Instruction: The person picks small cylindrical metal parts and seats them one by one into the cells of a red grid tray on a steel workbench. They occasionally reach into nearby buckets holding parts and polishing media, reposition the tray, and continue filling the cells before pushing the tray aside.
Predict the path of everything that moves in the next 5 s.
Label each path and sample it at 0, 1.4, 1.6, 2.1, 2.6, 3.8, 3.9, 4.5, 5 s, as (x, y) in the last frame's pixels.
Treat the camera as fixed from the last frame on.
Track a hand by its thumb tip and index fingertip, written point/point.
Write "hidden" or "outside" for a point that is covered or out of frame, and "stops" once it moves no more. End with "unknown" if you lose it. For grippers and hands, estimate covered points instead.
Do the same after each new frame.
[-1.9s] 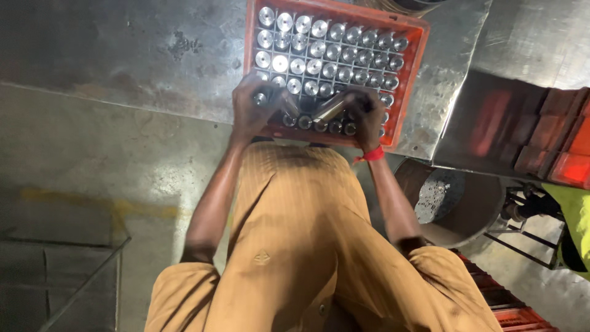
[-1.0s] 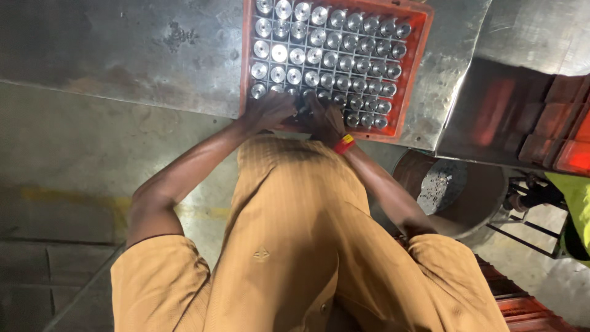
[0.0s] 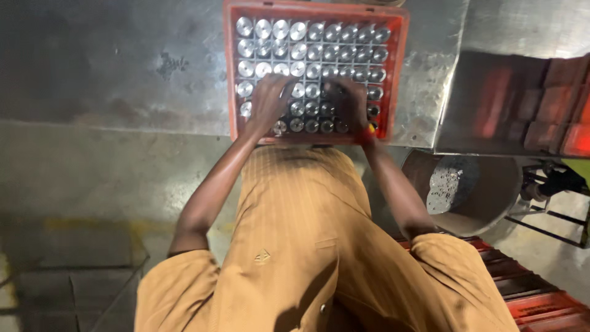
metal cylinder: (314, 52) (314, 52) (311, 51) (305, 65) (313, 52) stops
metal cylinder: (331, 53) (331, 53) (327, 53) (349, 82) (328, 53) stops
left hand: (294, 84)/(296, 78) (303, 56)/(301, 41) (312, 48)/(302, 34) (308, 56)/(310, 56) (310, 77)/(304, 63) (310, 94)/(305, 78) (314, 88)/(309, 75) (302, 111)/(312, 88) (298, 114)/(303, 102)
right hand: (326, 88)/(326, 81) (323, 55)/(328, 45) (311, 47)/(318, 39) (337, 70)/(342, 58) (324, 74)/(330, 65) (325, 100)/(322, 91) (328, 96)/(328, 88) (329, 110)/(330, 93) (325, 119)/(327, 109)

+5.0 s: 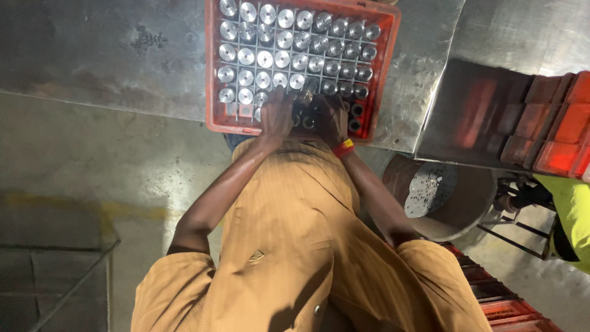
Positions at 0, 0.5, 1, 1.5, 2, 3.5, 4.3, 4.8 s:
metal cylinder: (309, 95) (340, 108) hidden hidden hidden hidden hidden hidden
metal cylinder: hidden hidden (310, 124) (330, 122) hidden hidden hidden hidden
metal cylinder: hidden hidden hidden hidden hidden (328, 48) (323, 59) (328, 45)
metal cylinder: hidden hidden hidden hidden hidden (345, 52) (363, 63) (345, 49)
left hand: (285, 106)/(291, 94) (291, 102)/(292, 96) (289, 127)/(295, 118) (292, 117)/(292, 107) (293, 133)/(300, 118) (330, 39)/(334, 26) (337, 52)/(323, 39) (324, 66)/(324, 56)
right hand: (311, 114)/(314, 104) (329, 118)/(345, 94) (325, 125)/(321, 116) (339, 122)/(339, 112) (319, 136)/(318, 122) (352, 47)/(355, 35) (358, 54)/(356, 49) (341, 72)/(345, 61)

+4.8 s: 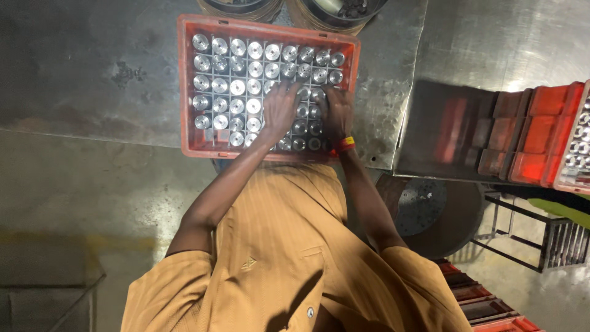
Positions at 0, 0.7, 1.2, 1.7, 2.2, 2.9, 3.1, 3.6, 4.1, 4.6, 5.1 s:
metal cylinder: (317, 95) (332, 106) (318, 94) (318, 94) (318, 94) hidden hidden hidden hidden hidden hidden
metal cylinder: hidden hidden (300, 110) (300, 116) (304, 95) (304, 95) (304, 95) (304, 95) (304, 95) hidden hidden
metal cylinder: hidden hidden (315, 111) (346, 118) (319, 98) (319, 98) (319, 98) (319, 98) (319, 98) hidden hidden
metal cylinder: hidden hidden hidden hidden hidden (320, 126) (296, 131) (293, 121) (293, 121) hidden hidden
metal cylinder: hidden hidden hidden hidden hidden hidden hidden hidden hidden (339, 134) (314, 142)
left hand: (303, 92)/(302, 82) (308, 104)/(302, 89) (297, 116)/(293, 103) (301, 101)/(294, 98) (300, 124)/(304, 113) (272, 111)/(267, 106) (277, 132)/(275, 116) (266, 143)/(276, 135) (266, 135)/(279, 131) (287, 127)/(287, 122) (311, 133)/(315, 126)
right hand: (318, 96)/(322, 86) (322, 107)/(328, 96) (315, 117)/(319, 109) (352, 111)/(353, 101) (323, 130)/(323, 116) (323, 119)/(326, 106) (292, 133)/(301, 119) (291, 145)/(285, 134) (291, 141)/(288, 131) (338, 135)/(334, 127) (328, 146)/(323, 138)

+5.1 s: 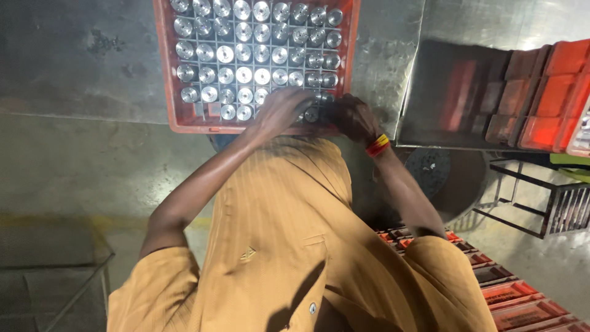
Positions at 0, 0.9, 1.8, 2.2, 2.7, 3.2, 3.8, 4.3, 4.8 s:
metal cylinder: hidden (366, 114) (324, 115) (324, 115) (324, 115) hidden hidden hidden hidden
metal cylinder: hidden hidden (330, 60) (329, 59) (329, 42) (323, 59) hidden hidden hidden
left hand: (309, 105)/(314, 97) (338, 65)/(335, 60) (325, 90)/(336, 65) (326, 65)/(326, 52) (337, 46)/(329, 37) (325, 65)/(327, 46) (330, 21)/(329, 6) (344, 2)/outside (335, 9)/outside
right hand: (328, 118)/(322, 109) (364, 114)/(362, 104) (345, 80)/(345, 68) (331, 80)/(337, 70) (339, 79)/(344, 67) (329, 92)/(332, 79) (330, 39)/(339, 21) (332, 34)/(340, 18) (324, 55)/(340, 34)

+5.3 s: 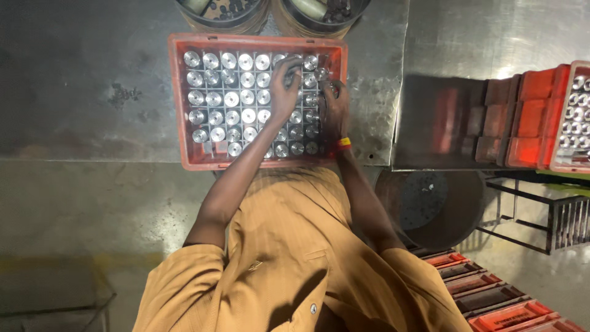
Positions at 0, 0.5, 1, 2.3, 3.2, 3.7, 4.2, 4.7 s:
red grid tray: (260, 101) (264, 105) (269, 108) (267, 114) (265, 103) (269, 103) (275, 97) (275, 97)
handful of small dark plugs: hidden hidden hidden hidden outside (323, 23) (250, 132) (242, 131)
left hand: (301, 69)/(302, 56) (197, 94)/(176, 91) (218, 101)/(209, 105) (200, 107)/(189, 111) (192, 85)/(190, 101) (194, 82)/(192, 93) (231, 119)/(249, 114) (222, 111)/(234, 110)
right hand: (325, 91)/(330, 75) (340, 68)/(349, 50) (354, 44)/(375, 32) (311, 49)/(311, 45) outside outside (242, 122)/(242, 121) (244, 111)/(245, 101)

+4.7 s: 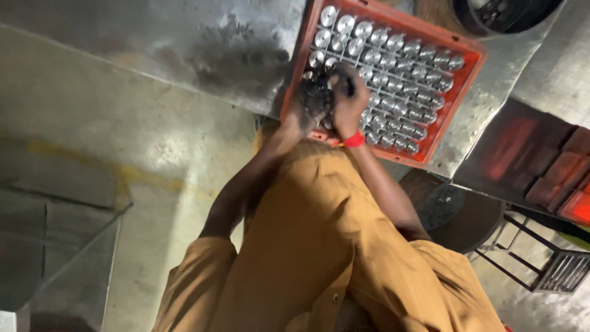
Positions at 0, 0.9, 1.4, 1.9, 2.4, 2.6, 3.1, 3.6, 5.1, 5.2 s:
handful of small dark plugs: (317, 97) (311, 112) (291, 98) (301, 96) (298, 92) (307, 94) (300, 82) (310, 83) (295, 102) (304, 111)
left hand: (305, 70)/(317, 73) (309, 77)/(314, 88) (287, 68)/(292, 79) (303, 65)/(309, 75) (291, 61)/(302, 69) (302, 57)/(316, 63) (295, 49)/(301, 60) (305, 40)/(311, 43) (299, 75)/(303, 78) (307, 83)/(311, 86)
right hand: (330, 78)/(334, 68) (312, 94)/(314, 83) (312, 77)/(314, 71) (317, 72)/(319, 64) (317, 59)/(319, 48) (310, 86)/(311, 74) (325, 43)/(328, 38) (311, 59)/(311, 42) (347, 43)/(344, 62) (315, 84)/(313, 87)

